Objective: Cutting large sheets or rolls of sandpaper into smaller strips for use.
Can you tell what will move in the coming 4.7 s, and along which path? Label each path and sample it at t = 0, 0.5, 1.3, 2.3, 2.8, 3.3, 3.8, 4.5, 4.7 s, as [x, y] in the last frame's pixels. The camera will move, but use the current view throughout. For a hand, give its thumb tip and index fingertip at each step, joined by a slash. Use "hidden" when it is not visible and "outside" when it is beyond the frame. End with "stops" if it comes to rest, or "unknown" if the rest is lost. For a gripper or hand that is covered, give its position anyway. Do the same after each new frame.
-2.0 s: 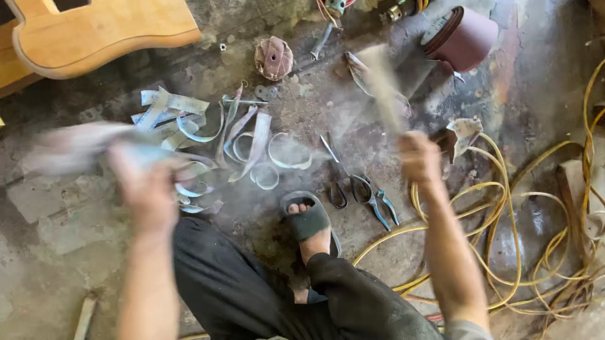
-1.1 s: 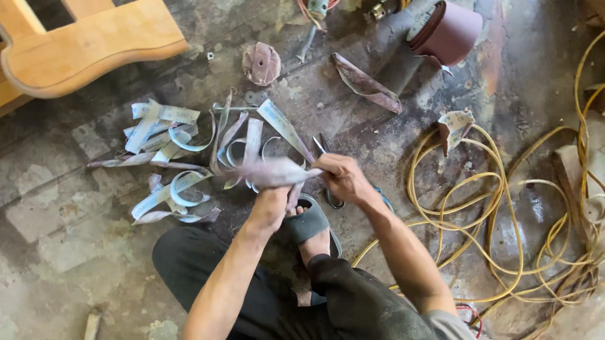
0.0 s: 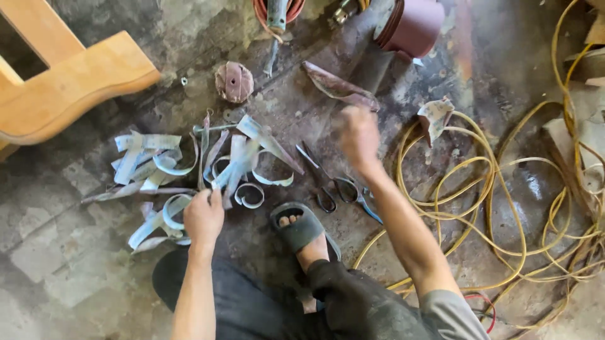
large black-handled scissors: [324, 179] [324, 179] [324, 179] [310, 209] [312, 203] [304, 205] [306, 203] [337, 187] [332, 181]
curled maroon sandpaper sheet: [340, 88] [311, 101] [275, 151] [256, 133] [259, 133] [256, 130] [257, 132] [252, 132] [266, 134]
left hand: [220, 189]/[216, 192] [299, 172]/[294, 161] [275, 178]/[282, 165] [275, 170]/[261, 146] [278, 175]/[268, 150] [275, 171]/[269, 149] [280, 172]/[271, 149] [268, 167]/[260, 147] [277, 176]/[273, 153]
right hand: [342, 123]/[342, 112] [316, 137]/[319, 133] [331, 181]/[335, 176] [304, 224]/[313, 220] [307, 217]/[315, 214] [295, 225]/[304, 221] [300, 221]/[308, 219] [330, 211]/[345, 204] [314, 187]/[320, 180]

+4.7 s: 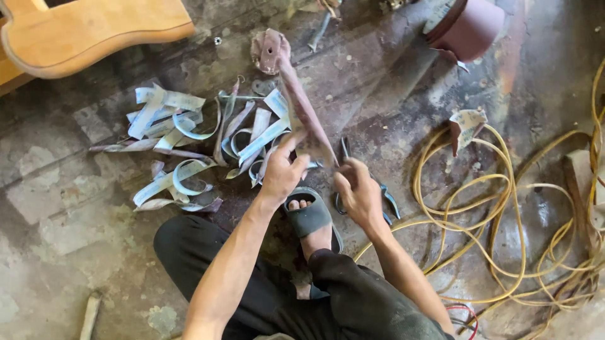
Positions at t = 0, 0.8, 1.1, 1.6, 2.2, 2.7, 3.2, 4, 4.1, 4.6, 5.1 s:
curled maroon sandpaper sheet: [304, 109] [517, 209] [395, 179] [211, 79] [412, 190] [251, 182] outside [255, 136] [271, 144] [316, 189] [321, 177]
maroon sandpaper strip: hidden hidden hidden [349, 134] hidden hidden hidden hidden hidden [332, 145] [347, 144]
left hand: [308, 154]/[308, 130] [333, 171]/[339, 166] [244, 78]/[243, 75] [221, 60]/[218, 56] [345, 143]/[352, 132] [258, 63]/[261, 68] outside/[4, 22] [307, 142]/[304, 136] [308, 142]/[304, 133] [306, 167]/[299, 158] [327, 173]/[326, 167]
right hand: [340, 173]/[346, 168] [344, 173]/[339, 185] [354, 206]/[360, 207] [376, 167]/[372, 166] [345, 120]/[338, 127] [346, 171]/[351, 175] [418, 184]/[413, 171] [324, 136]/[326, 146] [330, 132]/[331, 137] [374, 123]/[372, 126] [356, 157]/[365, 143]

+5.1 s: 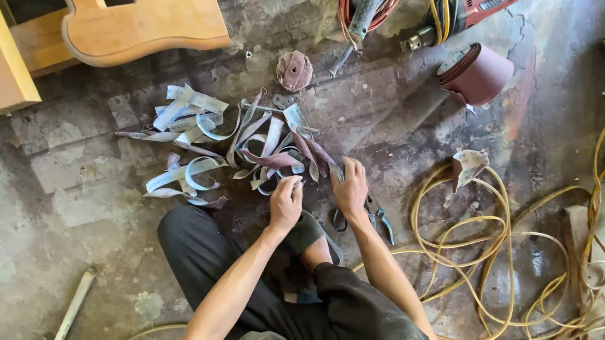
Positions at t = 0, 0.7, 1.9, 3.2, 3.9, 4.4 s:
large black-handled scissors: [341, 213] [341, 213] [341, 213] [346, 200] [363, 220] [324, 198]
maroon sandpaper strip: [323, 157] [316, 174] [329, 182] [295, 162] [289, 153] [297, 155]
left hand: [300, 185]/[300, 178] [306, 169]/[306, 154] [316, 190]/[313, 181] [301, 169]/[305, 170] [294, 155]/[297, 155] [307, 163]/[310, 159]
right hand: [334, 173]/[344, 160] [323, 187]/[327, 180] [342, 181]/[342, 170] [341, 210]/[352, 206] [349, 232]/[352, 233] [310, 218]/[320, 213]

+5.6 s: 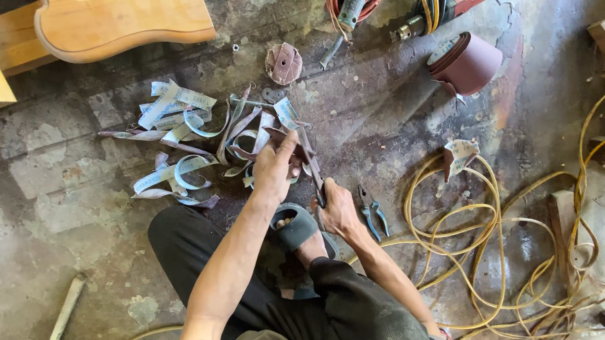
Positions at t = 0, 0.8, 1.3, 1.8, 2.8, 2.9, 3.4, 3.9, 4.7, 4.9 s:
large black-handled scissors: [315, 173] [318, 175] [317, 175] [318, 176] [317, 176] [319, 176] [359, 162] [388, 167] [371, 161] [378, 162]
maroon sandpaper strip: [288, 144] [283, 138] [285, 141] [287, 142] [288, 149] [290, 152] [295, 148] [385, 146] stops
maroon sandpaper strip: hidden hidden hidden hidden hidden hidden hidden [298, 138] [331, 180] [325, 176]
left hand: [292, 135]/[296, 141] [284, 138]/[286, 120] [290, 143]/[294, 126] [289, 145]/[294, 131] [296, 153]/[301, 152] [296, 154]/[302, 151] [296, 153]/[302, 148] [330, 152]/[325, 147] [327, 192]/[329, 187] [322, 187]/[325, 178]
right hand: [319, 197]/[329, 194] [309, 208]/[312, 197] [309, 205]/[316, 198] [309, 207]/[315, 196] [310, 206]/[312, 198] [311, 206]/[312, 198] [334, 188]/[325, 176] [361, 180]/[357, 177] [343, 169]/[344, 174] [345, 175]/[350, 170]

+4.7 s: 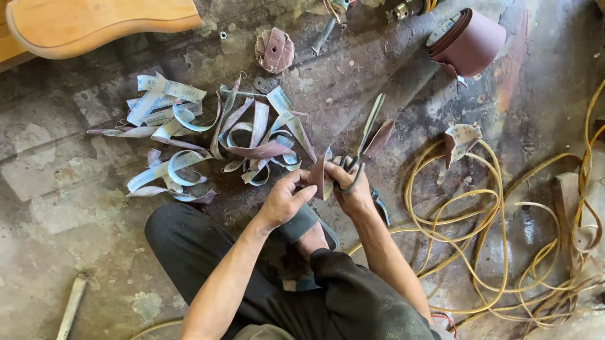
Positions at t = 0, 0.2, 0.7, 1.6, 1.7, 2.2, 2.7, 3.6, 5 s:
large black-handled scissors: [359, 154] [366, 155] [367, 153] [349, 156] [344, 156] [309, 174] stops
maroon sandpaper strip: [319, 176] [311, 172] [318, 183] [302, 154] [294, 152] [273, 135] [276, 138] [270, 141] [269, 144]
left hand: [314, 189]/[317, 183] [308, 185]/[311, 175] [314, 192]/[321, 189] [308, 170]/[308, 164] [304, 164]/[306, 162] [287, 143]/[287, 138] [290, 146]/[290, 144] [275, 141]/[278, 142] [288, 147]/[279, 120]
right hand: [330, 164]/[332, 169] [333, 170]/[337, 165] [332, 173]/[337, 164] [314, 179]/[328, 175] [316, 179]/[325, 177] [298, 201]/[304, 190] [297, 204]/[302, 186] [303, 202]/[312, 193] [301, 205]/[308, 194]

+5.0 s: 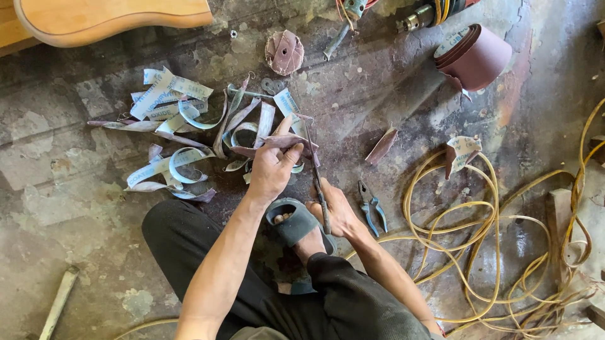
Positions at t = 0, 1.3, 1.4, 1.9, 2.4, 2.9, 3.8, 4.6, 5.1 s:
large black-handled scissors: [317, 178] [370, 155] [363, 158] [335, 145] [326, 148] [323, 159] [350, 171] [363, 156] [353, 151]
maroon sandpaper strip: [288, 143] [377, 139] stops
blue-backed sandpaper strip: [266, 120] [266, 120] [272, 109] [318, 143] [297, 152] [289, 147] [303, 152] [324, 164] [305, 150]
left hand: [303, 147]/[295, 119] [290, 121]/[288, 117] [283, 117]/[279, 116] [303, 124]/[303, 116] [277, 116]/[275, 112] [276, 136]/[279, 102] [291, 157]/[295, 120] [321, 178]/[312, 141] [301, 154]/[306, 145]
right hand: [310, 205]/[317, 195] [345, 173]/[344, 174] [338, 174]/[338, 177] [315, 144]/[321, 141] [308, 166]/[315, 165] [299, 182]/[305, 171] [308, 188]/[322, 177] [325, 159]/[344, 158] [312, 171]/[328, 167]

